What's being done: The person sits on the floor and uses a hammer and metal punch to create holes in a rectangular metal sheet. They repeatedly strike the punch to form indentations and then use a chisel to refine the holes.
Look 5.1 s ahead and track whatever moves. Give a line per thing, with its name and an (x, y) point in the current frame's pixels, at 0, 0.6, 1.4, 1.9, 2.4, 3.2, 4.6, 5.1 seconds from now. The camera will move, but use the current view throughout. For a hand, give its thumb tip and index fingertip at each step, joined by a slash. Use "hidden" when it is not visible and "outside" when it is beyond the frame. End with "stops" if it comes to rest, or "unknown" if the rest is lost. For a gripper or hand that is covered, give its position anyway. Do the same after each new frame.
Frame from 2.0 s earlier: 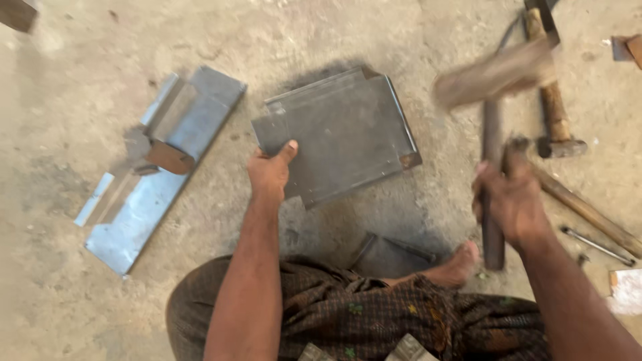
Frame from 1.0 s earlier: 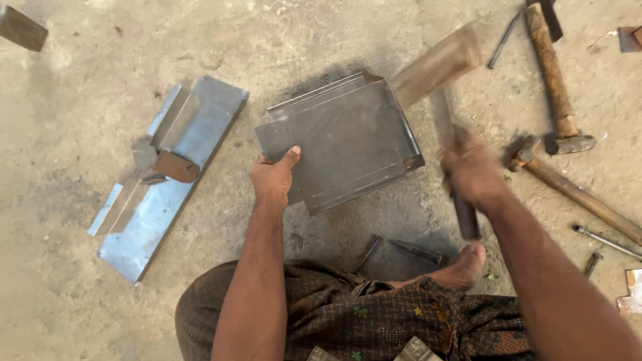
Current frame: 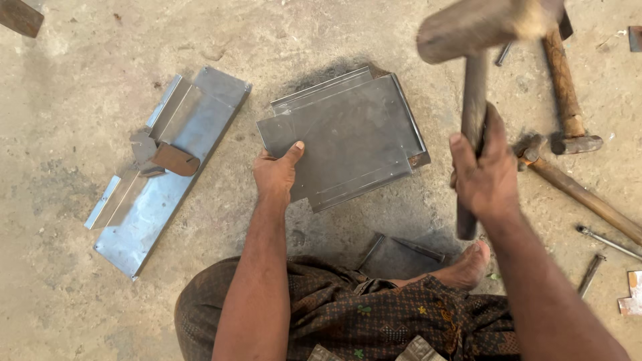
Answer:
notched gray metal sheet: (339, 137) (337, 142) (341, 136) (339, 140) (334, 145) (337, 142) (336, 136) (373, 147)
wooden mallet: (475, 95) (464, 146) (500, 159) (491, 170) (462, 153) (478, 101) (460, 120) (453, 179)
left hand: (300, 145)/(289, 146) (300, 140)/(287, 137) (300, 147)/(290, 145) (301, 145)/(290, 146) (300, 143)/(288, 143) (301, 150)/(292, 148) (296, 149)/(289, 159) (374, 197)/(359, 204)
right hand: (459, 130)/(492, 106) (455, 176)/(487, 146) (478, 211)/(516, 176) (475, 211)/(509, 182) (456, 185)/(491, 154) (453, 161)/(502, 135) (450, 160)/(473, 134) (449, 216)/(468, 186)

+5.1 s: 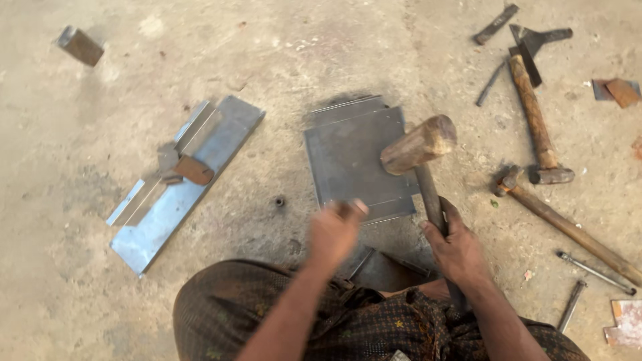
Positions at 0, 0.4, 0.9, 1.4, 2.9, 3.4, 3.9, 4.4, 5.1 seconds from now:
notched gray metal sheet: (361, 162) (359, 156) (352, 161) (351, 157) (352, 157) (349, 160) (350, 162) (351, 158) (346, 154)
wooden mallet: (429, 193) (425, 178) (495, 176) (496, 194) (469, 166) (441, 167) (450, 143) (461, 99) (466, 141)
left hand: (360, 205)/(348, 213) (336, 158)/(315, 160) (325, 159)/(316, 155) (330, 156)/(323, 152) (326, 160)/(320, 157) (328, 159)/(317, 158) (326, 161)/(312, 161) (325, 159)/(317, 156) (324, 156)/(315, 157)
right hand: (425, 224)/(443, 201) (423, 213)/(441, 193) (478, 212)/(491, 191) (497, 215)/(491, 210) (466, 188)/(460, 198) (449, 182)/(453, 179) (445, 162)/(450, 161) (437, 129)/(446, 123) (448, 181)/(474, 162)

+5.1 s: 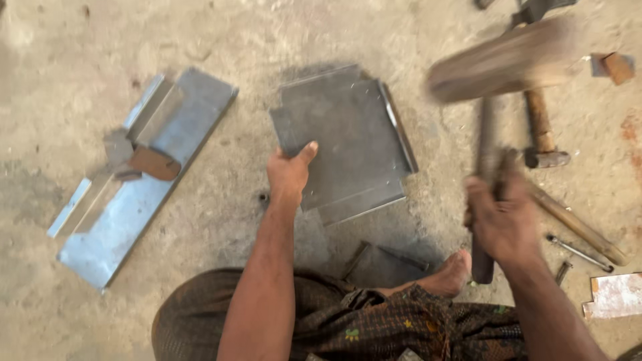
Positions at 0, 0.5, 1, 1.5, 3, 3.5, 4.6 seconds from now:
wooden mallet: (488, 135) (517, 162) (450, 199) (467, 148) (442, 94) (422, 108) (431, 152)
right hand: (467, 183)/(492, 158) (474, 210)/(494, 192) (449, 240)/(465, 237) (445, 192)/(458, 197) (422, 142)/(444, 142) (417, 144)/(442, 141) (432, 187)/(453, 189)

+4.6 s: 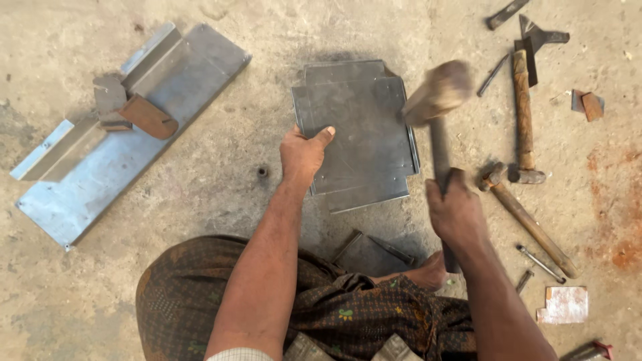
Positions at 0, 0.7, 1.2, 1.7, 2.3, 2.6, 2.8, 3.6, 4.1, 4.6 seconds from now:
notched gray metal sheet: (354, 135) (351, 127) (351, 124) (347, 121) (349, 122) (387, 125) (393, 129) stops
wooden mallet: (439, 148) (442, 163) (484, 167) (463, 189) (448, 177) (441, 177) (447, 178) stops
small steel chisel: (392, 251) (392, 251) (392, 251) (392, 251) (392, 251) (392, 251) (392, 251) (392, 251) (392, 251) (373, 216)
left hand: (331, 132)/(323, 128) (329, 123)/(321, 119) (328, 126)/(319, 125) (327, 120)/(319, 119) (296, 116)/(300, 121) (345, 156)/(340, 166) (349, 167)/(346, 175) (353, 203)/(334, 202) (388, 252)/(389, 244) (378, 224)/(373, 222)
right hand: (438, 180)/(455, 186) (442, 198)/(458, 201) (457, 210)/(475, 209) (456, 225)/(470, 229) (457, 207)/(476, 185) (454, 195)/(475, 177) (449, 200)/(462, 183) (519, 201)/(529, 195) (433, 231)/(441, 223) (412, 207)/(407, 217)

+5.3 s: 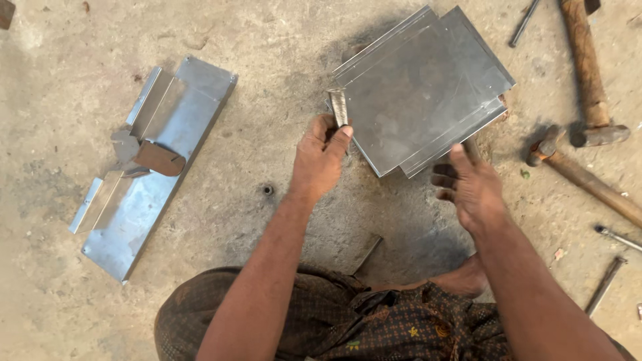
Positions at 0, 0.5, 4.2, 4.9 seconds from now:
notched gray metal sheet: (421, 92) (409, 82) (400, 89) (400, 89)
small steel chisel: (341, 118) (351, 124) (388, 146) (399, 141)
left hand: (348, 129)/(344, 128) (365, 134)/(363, 124) (399, 153)/(391, 143) (418, 148)/(409, 140)
right hand: (458, 147)/(458, 146) (439, 136)/(446, 132) unknown

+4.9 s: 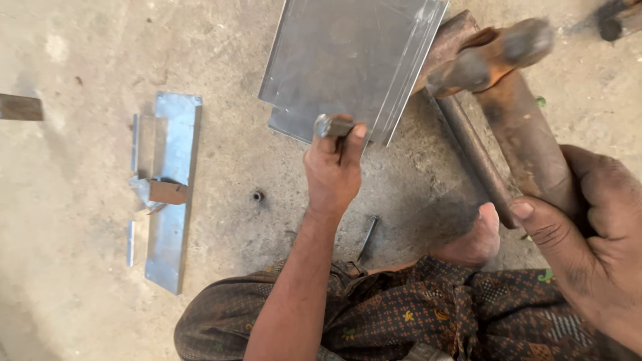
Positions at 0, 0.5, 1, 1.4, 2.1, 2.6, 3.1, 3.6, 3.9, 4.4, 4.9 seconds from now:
notched gray metal sheet: (351, 58) (351, 58) (351, 58) (351, 58) (351, 58) (351, 58) (351, 58) (345, 44) (339, 43) (246, 162) (297, 230)
small steel chisel: (338, 127) (346, 120) (351, 127) (346, 121) (345, 115) (368, 118) (327, 125) (327, 128) (324, 124) (205, 271) (228, 298)
ball-peen hammer with wooden handle: (524, 135) (503, 150) (442, 148) (464, 157) (547, 116) (464, 131) (613, 138) (574, 144) stops
left hand: (360, 130)/(351, 122) (367, 126)/(356, 117) (372, 128)/(361, 121) (370, 127)/(361, 121) (371, 123)/(362, 115) (383, 124)/(369, 114) (347, 122)/(347, 122) (340, 124)/(342, 125) (332, 120)/(339, 125) (218, 259)/(226, 251) (238, 277)/(229, 292)
right hand: (515, 198)/(535, 152) (498, 219)/(529, 183) (446, 195)/(458, 136) (467, 186)/(484, 146) (537, 162)/(555, 127) (480, 181)/(500, 120) (589, 163)/(617, 146) (407, 101)/(424, 99) (382, 96)/(390, 90) (305, 269)/(289, 260) outside/(271, 346)

